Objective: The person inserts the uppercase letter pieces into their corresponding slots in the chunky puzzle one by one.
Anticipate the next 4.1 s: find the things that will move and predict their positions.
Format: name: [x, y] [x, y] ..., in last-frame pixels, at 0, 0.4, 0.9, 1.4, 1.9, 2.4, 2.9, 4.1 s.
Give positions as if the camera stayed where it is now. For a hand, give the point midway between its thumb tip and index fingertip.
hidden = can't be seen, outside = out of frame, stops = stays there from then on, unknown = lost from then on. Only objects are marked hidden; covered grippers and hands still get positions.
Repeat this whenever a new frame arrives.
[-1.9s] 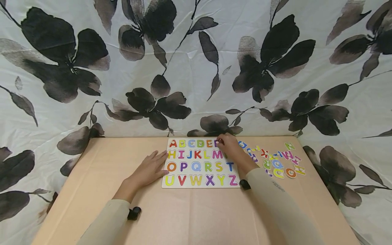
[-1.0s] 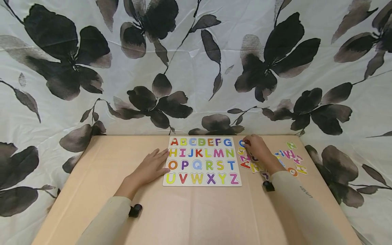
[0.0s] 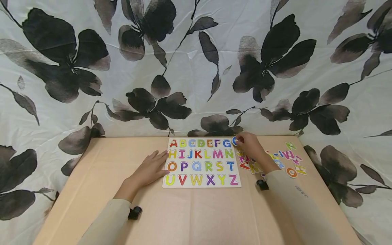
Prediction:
blue letter G piece: [235, 142] [229, 140] [226, 142] stops
yellow letter H piece: [301, 170] [301, 170] [301, 170] [301, 170] [301, 170] [301, 170] hidden [295, 164]
right hand: [235, 142] [229, 141] [226, 143] [225, 145] [236, 144] [264, 152] [297, 160] [298, 164]

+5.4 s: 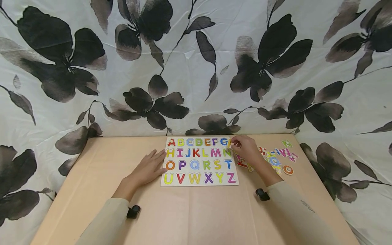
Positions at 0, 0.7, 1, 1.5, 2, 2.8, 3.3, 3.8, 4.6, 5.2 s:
yellow letter H piece: [230, 143] [187, 145] [176, 148] [169, 152] stops
right hand: [231, 145] [186, 146] [175, 147] [169, 152] [168, 153] [183, 151] [208, 152] [241, 152] [295, 159] [297, 163]

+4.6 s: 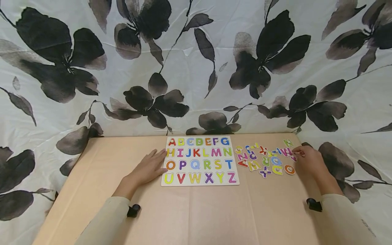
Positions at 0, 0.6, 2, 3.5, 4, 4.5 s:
pink letter I piece: [294, 157] [294, 158] [253, 151] [183, 149] [180, 153] [181, 154]
right hand: [295, 154] [297, 158] [254, 153] [181, 150] [177, 153] [177, 154]

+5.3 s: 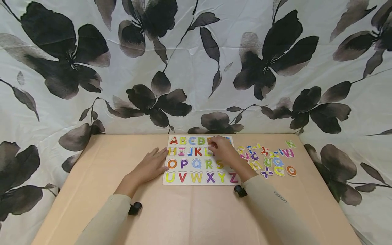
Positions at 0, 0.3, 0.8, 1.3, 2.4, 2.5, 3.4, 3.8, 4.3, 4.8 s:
blue letter J piece: [249, 148] [249, 149] [249, 149] [250, 149] [225, 144] [219, 144] [190, 152] stops
right hand: [207, 147] [225, 146] [244, 148] [249, 151] [225, 147] [221, 147] [188, 151] [186, 154] [185, 153] [188, 151]

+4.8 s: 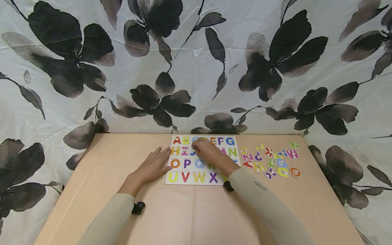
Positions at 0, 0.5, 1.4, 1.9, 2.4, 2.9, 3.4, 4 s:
red letter K piece: [269, 152] [269, 152] [269, 152] [269, 152] [269, 153] [259, 154] [244, 152] [221, 150]
right hand: [191, 149] [206, 144] [265, 150] [269, 155] [270, 155] [260, 155] [244, 153] [220, 149]

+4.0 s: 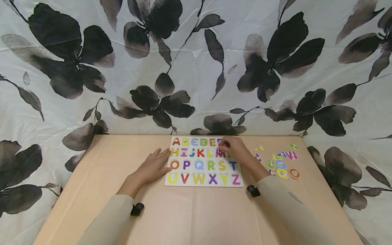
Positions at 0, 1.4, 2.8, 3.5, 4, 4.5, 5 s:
red letter K piece: [220, 149] [199, 153] stops
yellow letter L piece: [261, 148] [261, 148] hidden [258, 145] [253, 149] [238, 150] [221, 147]
right hand: [219, 149] [196, 154] [250, 145] [257, 146] [252, 148] [238, 148] [220, 148]

